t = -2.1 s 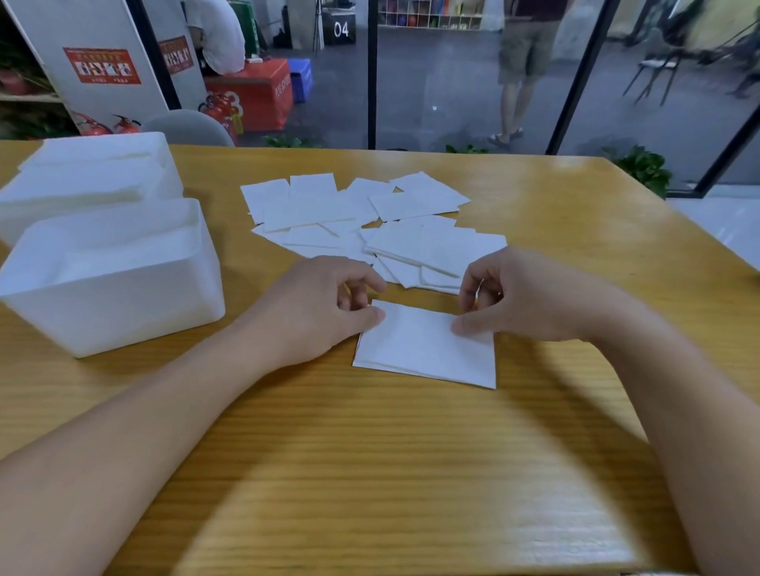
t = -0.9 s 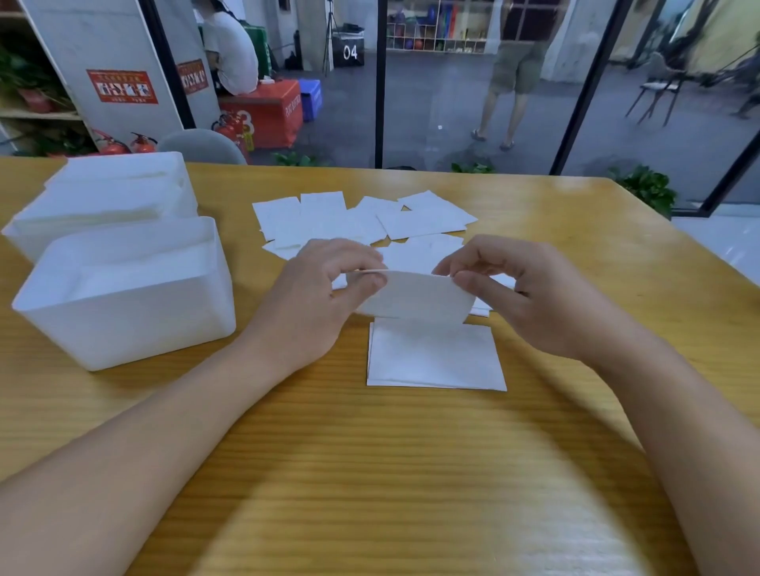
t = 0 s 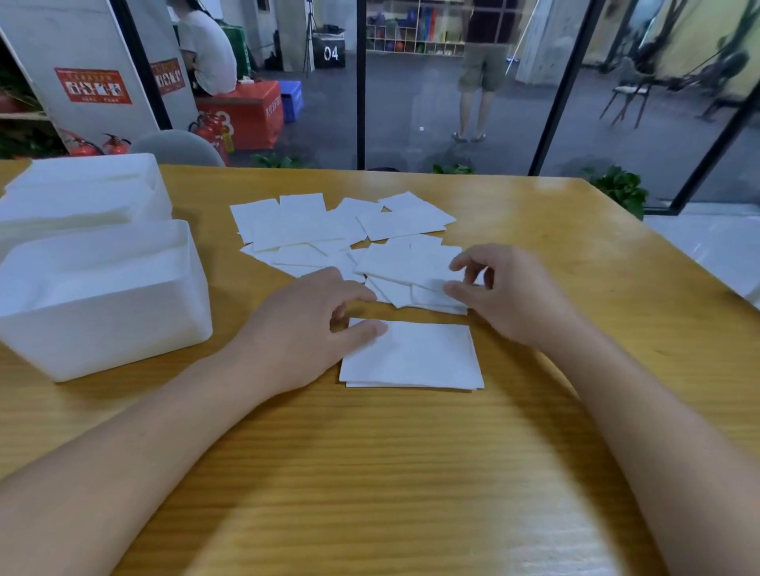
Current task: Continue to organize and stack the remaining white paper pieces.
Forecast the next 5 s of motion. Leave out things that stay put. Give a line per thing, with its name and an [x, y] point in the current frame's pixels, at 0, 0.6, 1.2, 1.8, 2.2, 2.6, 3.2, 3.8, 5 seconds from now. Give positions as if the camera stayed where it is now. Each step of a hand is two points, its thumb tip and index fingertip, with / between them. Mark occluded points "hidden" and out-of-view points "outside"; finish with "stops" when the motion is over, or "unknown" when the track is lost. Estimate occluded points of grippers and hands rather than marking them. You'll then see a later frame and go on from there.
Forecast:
white paper napkin: [410, 266] [408, 285] [402, 294] [400, 318] [413, 350] [411, 354] [411, 354] hidden hidden
white paper napkin: hidden hidden hidden hidden [430, 273] [433, 276] [416, 294] [402, 312] [412, 354]
left hand: [381, 323]/[379, 301] [375, 306]/[378, 274] [363, 285]/[368, 266] [369, 284]/[373, 284] [375, 322]/[380, 306] [374, 325]/[387, 328] [380, 282]/[386, 248] [373, 285]/[384, 239] [381, 333]/[381, 319]
right hand: [447, 281]/[453, 273] [441, 276]/[438, 286] [447, 265]/[444, 278] [441, 257]/[424, 274] [432, 334]/[442, 315] [432, 307]/[440, 301] [421, 277]/[427, 292] [430, 272]/[420, 243] [416, 284]/[418, 289]

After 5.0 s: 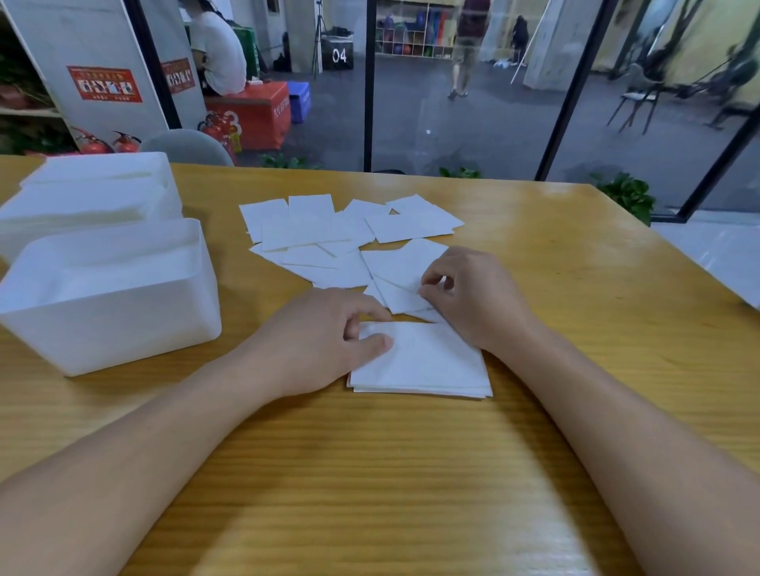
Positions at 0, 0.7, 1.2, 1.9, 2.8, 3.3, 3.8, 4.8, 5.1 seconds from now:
white paper napkin: [406, 266] [390, 299] [412, 348] [420, 354] [419, 356] hidden hidden hidden hidden
white paper napkin: hidden hidden [395, 278] [395, 278] [398, 292] [398, 295] [423, 351] [420, 355] hidden
white paper napkin: hidden hidden hidden hidden hidden hidden [400, 292] [384, 298] [394, 321]
left hand: [390, 335]/[390, 321] [375, 281]/[389, 244] [383, 314]/[388, 293] [390, 327]/[393, 299] [383, 305]/[385, 279] [377, 276]/[380, 265] [385, 323]/[392, 310] [346, 229]/[367, 253] [378, 285]/[382, 257]
right hand: [425, 287]/[427, 292] [421, 279]/[412, 238] [438, 332]/[437, 325] [445, 323]/[458, 318] [411, 288]/[412, 296] [422, 272]/[404, 234] [436, 331]/[441, 316] [436, 297]/[435, 301] [434, 284]/[422, 259]

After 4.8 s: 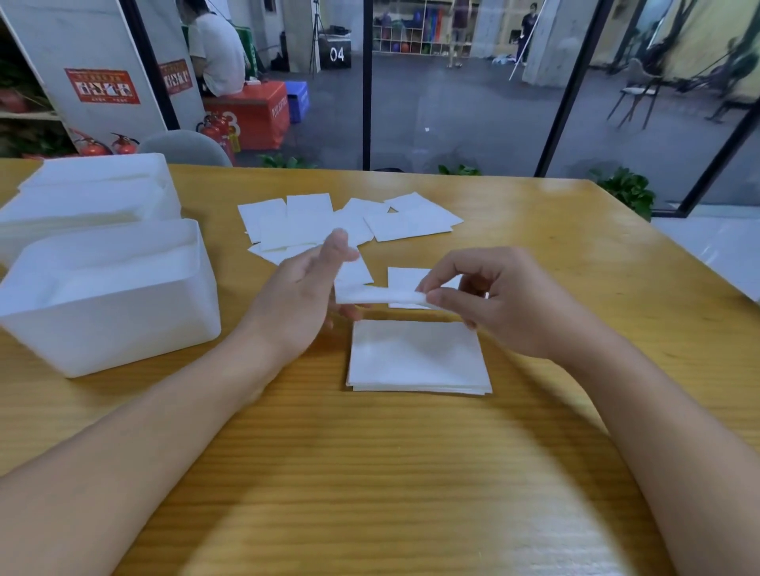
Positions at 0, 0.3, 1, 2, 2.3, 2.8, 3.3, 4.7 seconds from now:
white paper napkin: [382, 296] [392, 319] [424, 350] hidden hidden hidden hidden hidden
white paper napkin: [416, 280] [416, 280] [432, 291] [426, 307] [428, 332] [411, 342] [411, 342] hidden
white paper napkin: hidden hidden [338, 260] [338, 260] [338, 260] [342, 263] [386, 282] [412, 340]
left hand: [343, 227]/[365, 251] [376, 283]/[380, 256] [377, 322]/[385, 317] [375, 283]/[377, 251] [382, 294]/[385, 277] [342, 275]/[342, 280] [404, 282]/[407, 292] [385, 324]/[376, 311]
right hand: [434, 295]/[433, 299] [431, 281]/[420, 256] [452, 279]/[457, 280] [433, 278]/[432, 272] [433, 312]/[437, 294] [406, 345]/[411, 321] [415, 262]/[416, 254] [428, 314]/[439, 304]

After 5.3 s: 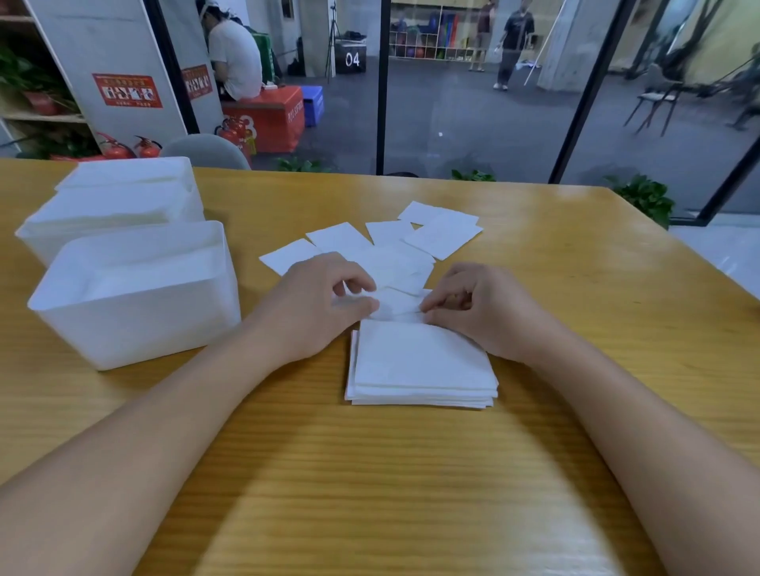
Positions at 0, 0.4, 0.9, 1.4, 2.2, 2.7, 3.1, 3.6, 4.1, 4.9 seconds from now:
white paper napkin: [382, 272] [384, 277] [400, 268] [429, 285] [421, 354] [422, 355] [422, 355] [422, 355] hidden hidden
white paper napkin: hidden hidden hidden hidden [402, 276] [401, 275] [396, 286] [405, 291] [420, 354] [420, 356]
left hand: [377, 299]/[373, 291] [376, 290]/[365, 273] [374, 271]/[380, 268] [389, 254]/[380, 234] [398, 331]/[392, 314] [379, 295]/[375, 303] [379, 293]/[381, 265] [370, 265]/[380, 272] [385, 314]/[383, 321] [375, 311]/[373, 312]
right hand: [427, 316]/[429, 315] [435, 315]/[441, 313] [452, 255]/[450, 262] [448, 269]/[440, 246] [445, 328]/[449, 314] [435, 296]/[430, 292] [445, 283]/[438, 290] [442, 281]/[440, 271] [452, 325]/[455, 325] [424, 314]/[425, 319]

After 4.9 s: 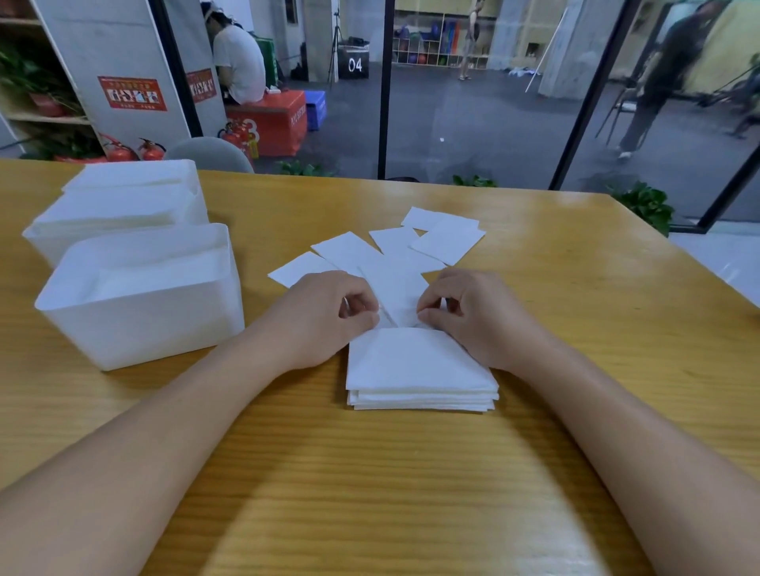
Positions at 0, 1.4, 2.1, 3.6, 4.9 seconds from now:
stack of white paper napkins: [422, 369] [422, 369] [423, 372] [383, 360] [377, 354]
white paper napkin: [398, 303] [423, 346] hidden hidden hidden
left hand: [377, 315]/[375, 316] [385, 317]/[395, 305] [400, 368]/[364, 313] [363, 373]/[322, 284] [347, 376]/[329, 299]
right hand: [426, 318]/[427, 323] [453, 326]/[453, 311] [449, 383]/[473, 371] [450, 307]/[438, 295] [393, 395]/[430, 294]

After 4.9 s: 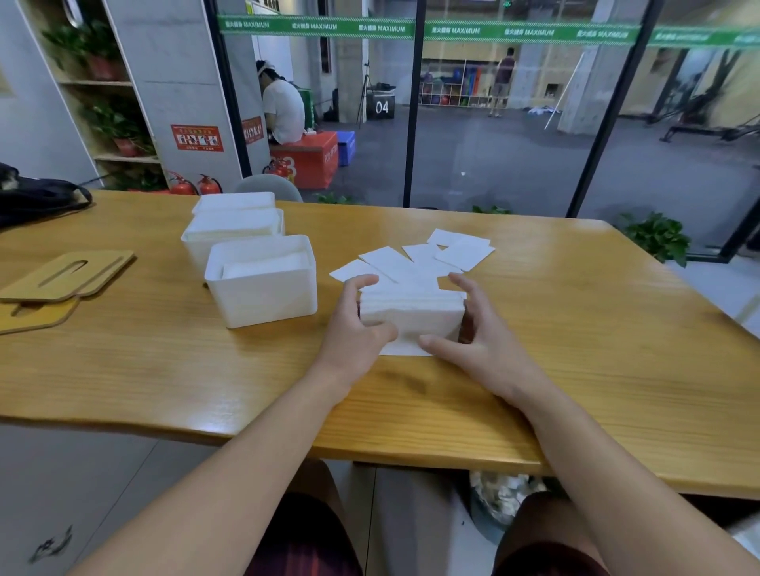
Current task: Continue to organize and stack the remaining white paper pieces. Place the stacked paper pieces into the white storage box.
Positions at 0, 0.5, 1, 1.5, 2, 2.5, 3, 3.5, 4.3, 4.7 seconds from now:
stack of white paper napkins: [412, 316] [396, 320] [299, 279] [269, 262] [280, 262] [254, 268] stops
white paper napkin: [404, 348] [404, 348] [404, 348] [404, 348] [404, 348] [404, 348] [428, 299] [440, 298] [430, 325] [426, 331]
white paper napkin: [353, 272] [353, 272] [353, 272] [353, 272] [353, 272] [353, 272] [353, 272] [353, 272] [353, 272] [388, 284]
left hand: [392, 329]/[382, 279] [368, 305]/[355, 281] [249, 257]/[241, 237] [229, 239]/[237, 230] [261, 264]/[260, 258] [362, 248]/[364, 242] [414, 289]/[412, 288] [411, 286]/[413, 286] [414, 306]/[425, 296] [383, 277]/[383, 270]
right hand: [424, 334]/[448, 276] [415, 312]/[430, 292] [335, 275]/[350, 269] [286, 248]/[293, 246] [284, 264]/[289, 248] [371, 261]/[375, 252] [436, 300]/[440, 287] [463, 300]/[470, 296] [449, 302]/[456, 300] [450, 303]/[463, 297]

